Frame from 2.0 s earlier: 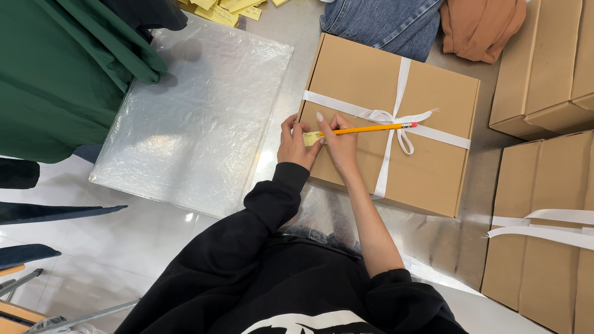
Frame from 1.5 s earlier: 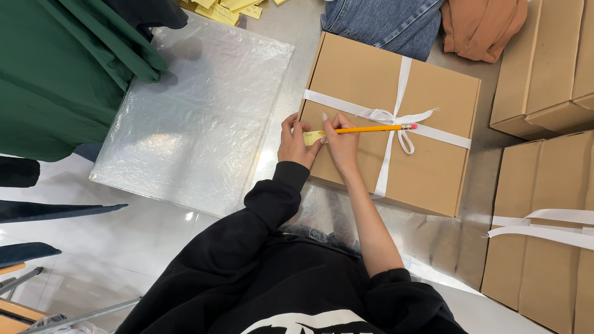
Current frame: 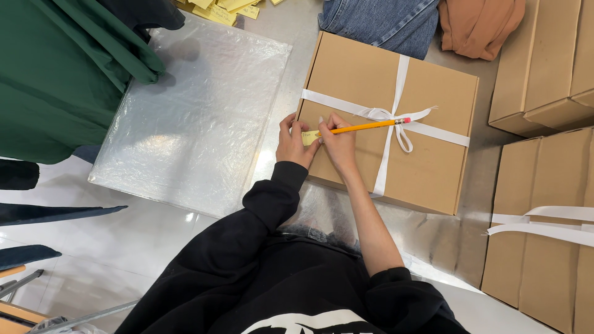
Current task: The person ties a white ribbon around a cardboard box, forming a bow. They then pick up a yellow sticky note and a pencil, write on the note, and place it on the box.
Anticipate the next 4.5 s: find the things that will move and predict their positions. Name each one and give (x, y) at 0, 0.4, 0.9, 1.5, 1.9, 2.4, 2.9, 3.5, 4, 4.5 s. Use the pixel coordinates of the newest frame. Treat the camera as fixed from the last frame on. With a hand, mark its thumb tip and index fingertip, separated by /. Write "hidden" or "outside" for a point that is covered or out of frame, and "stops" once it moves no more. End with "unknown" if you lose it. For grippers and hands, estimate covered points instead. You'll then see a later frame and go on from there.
orange pencil with pink eraser: (364, 126) (361, 127) (360, 128) (372, 126) (366, 125) (366, 126) (369, 129) (383, 130) (365, 127) (355, 128)
left hand: (322, 140)/(306, 131) (321, 140)/(306, 132) (321, 139)/(305, 131) (322, 139)/(306, 132) (322, 139)/(306, 132) (322, 139)/(305, 132) (323, 140)/(306, 133) (312, 141)/(296, 128) (311, 147)/(290, 132) (310, 147)/(289, 131)
right hand: (321, 122)/(327, 134) (319, 124)/(326, 135) (321, 123)/(328, 134) (329, 122)/(334, 133) (326, 123)/(331, 134) (326, 124)/(333, 134) (331, 124)/(336, 134) (340, 125)/(344, 133) (319, 127)/(325, 136) (312, 127)/(320, 138)

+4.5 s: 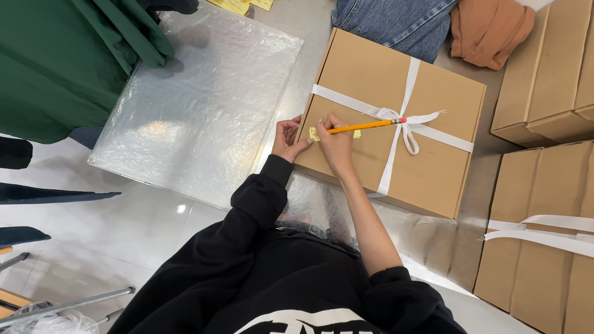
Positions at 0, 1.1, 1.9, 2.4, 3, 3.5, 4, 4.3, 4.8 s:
orange pencil with pink eraser: (363, 126) (370, 124) (372, 129) (381, 126) (382, 130) (374, 131) (378, 132) stops
right hand: (320, 123)/(327, 134) (325, 124)/(331, 134) (328, 128)/(334, 137) (334, 124)/(340, 134) (335, 122)/(342, 134) (334, 124)/(339, 136) (335, 125)/(342, 136) (338, 124)/(344, 135) (341, 125)/(348, 135)

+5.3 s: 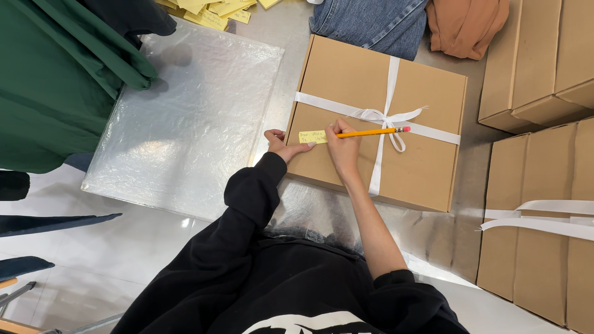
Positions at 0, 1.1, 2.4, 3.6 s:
orange pencil with pink eraser: (369, 133) (365, 111) (235, 15) (235, 15)
yellow sticky note: (315, 136) (308, 119) (180, 83) (436, 111)
left hand: (313, 145)/(280, 133) (288, 116)/(286, 121) (151, 86)/(162, 90) (377, 125)/(372, 123)
right hand: (331, 128)/(335, 138) (333, 120)/(339, 130) (216, 49)/(221, 47) (456, 117)/(466, 115)

